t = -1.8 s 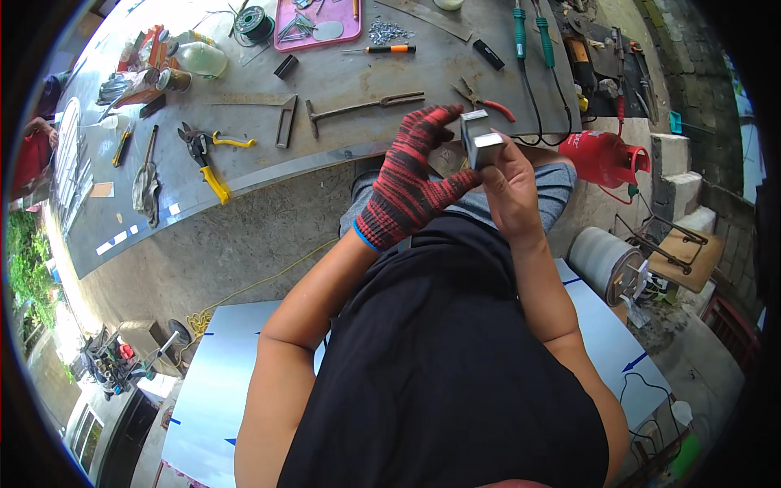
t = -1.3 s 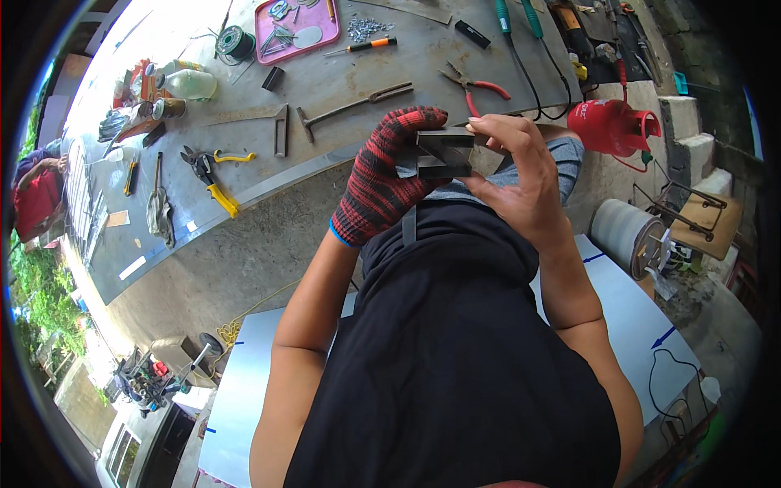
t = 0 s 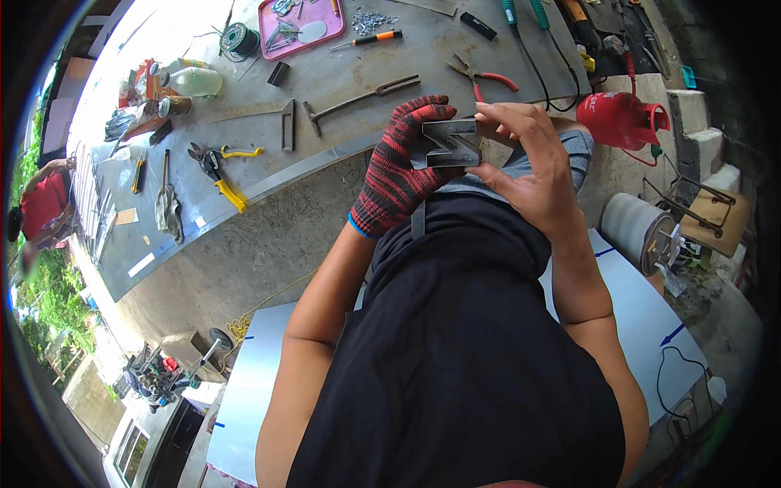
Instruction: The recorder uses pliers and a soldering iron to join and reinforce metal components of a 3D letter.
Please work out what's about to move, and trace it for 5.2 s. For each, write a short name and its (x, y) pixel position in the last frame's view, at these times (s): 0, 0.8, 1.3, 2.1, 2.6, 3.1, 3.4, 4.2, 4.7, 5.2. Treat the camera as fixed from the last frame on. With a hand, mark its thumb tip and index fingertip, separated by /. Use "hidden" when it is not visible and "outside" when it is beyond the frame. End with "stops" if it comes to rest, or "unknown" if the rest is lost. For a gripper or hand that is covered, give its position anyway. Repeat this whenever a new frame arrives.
Z-shaped 3D metal letter: (450, 143) (449, 144) (451, 143) (452, 141) (450, 141) (452, 146) (447, 143) (477, 94) (471, 91) (462, 89)
left hand: (464, 172)/(450, 112) (462, 174)/(447, 112) (463, 174)/(447, 111) (459, 169)/(444, 112) (456, 168)/(442, 112) (458, 174)/(447, 118) (456, 171)/(441, 111) (413, 135)/(391, 97) (400, 125)/(379, 96) (377, 117)/(354, 95)
right hand: (478, 167)/(482, 108) (478, 169)/(479, 111) (478, 170)/(477, 115) (478, 165)/(476, 112) (479, 166)/(475, 110) (483, 170)/(476, 123) (480, 166)/(474, 116) (477, 109)/(479, 83) (474, 106)/(476, 79) (473, 97)/(483, 68)

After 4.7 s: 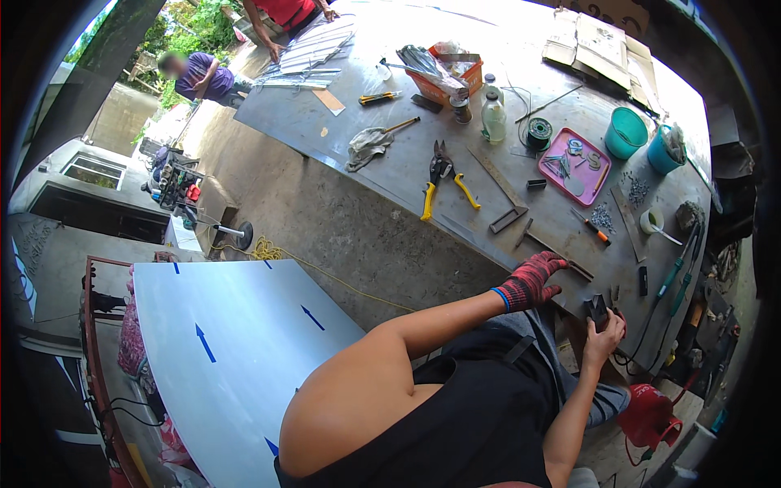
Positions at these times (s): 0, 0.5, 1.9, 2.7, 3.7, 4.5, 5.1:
left hand: (556, 292)/(565, 264) (550, 273)/(554, 247) (547, 270)/(550, 244) stops
right hand: (593, 322)/(610, 309) (602, 318)/(622, 307) (546, 317)/(545, 321) (556, 328)/(554, 331) stops

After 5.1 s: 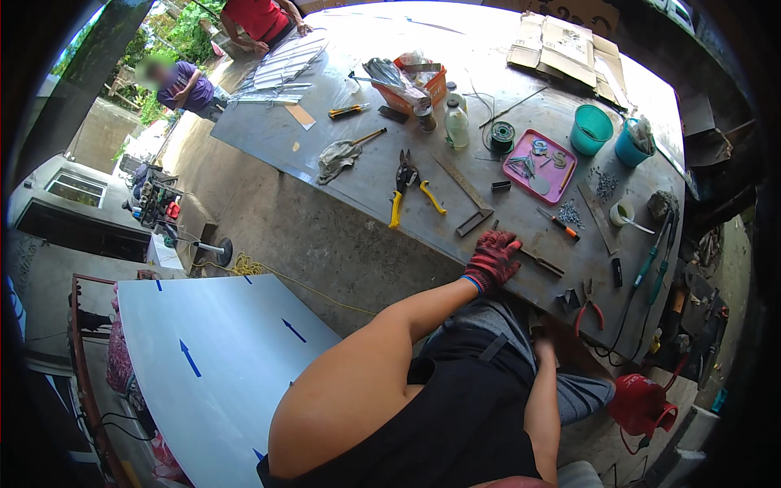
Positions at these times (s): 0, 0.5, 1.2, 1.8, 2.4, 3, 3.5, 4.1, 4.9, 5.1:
right hand: (533, 328)/(532, 326) (536, 327)/(536, 322) (615, 362)/(614, 362) stops

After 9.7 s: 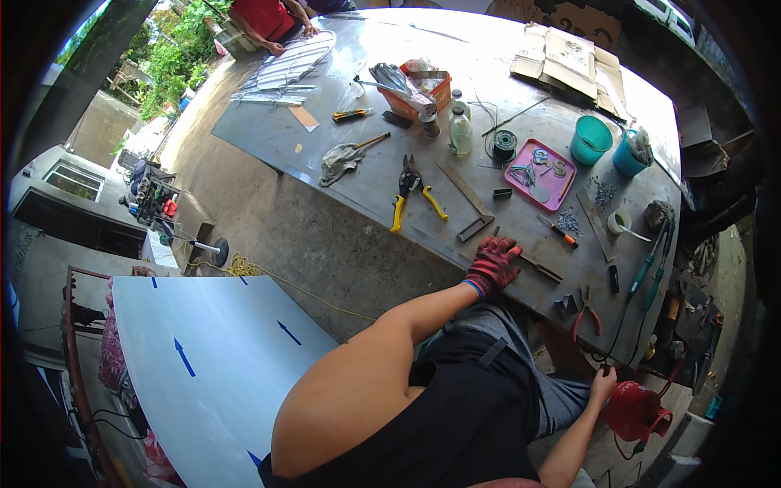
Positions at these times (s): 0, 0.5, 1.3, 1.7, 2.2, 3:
right hand: (603, 368)/(606, 371) (603, 368)/(606, 370) (603, 368)/(606, 370) (606, 367)/(608, 368) (670, 337)/(677, 326) (653, 407)/(674, 419)

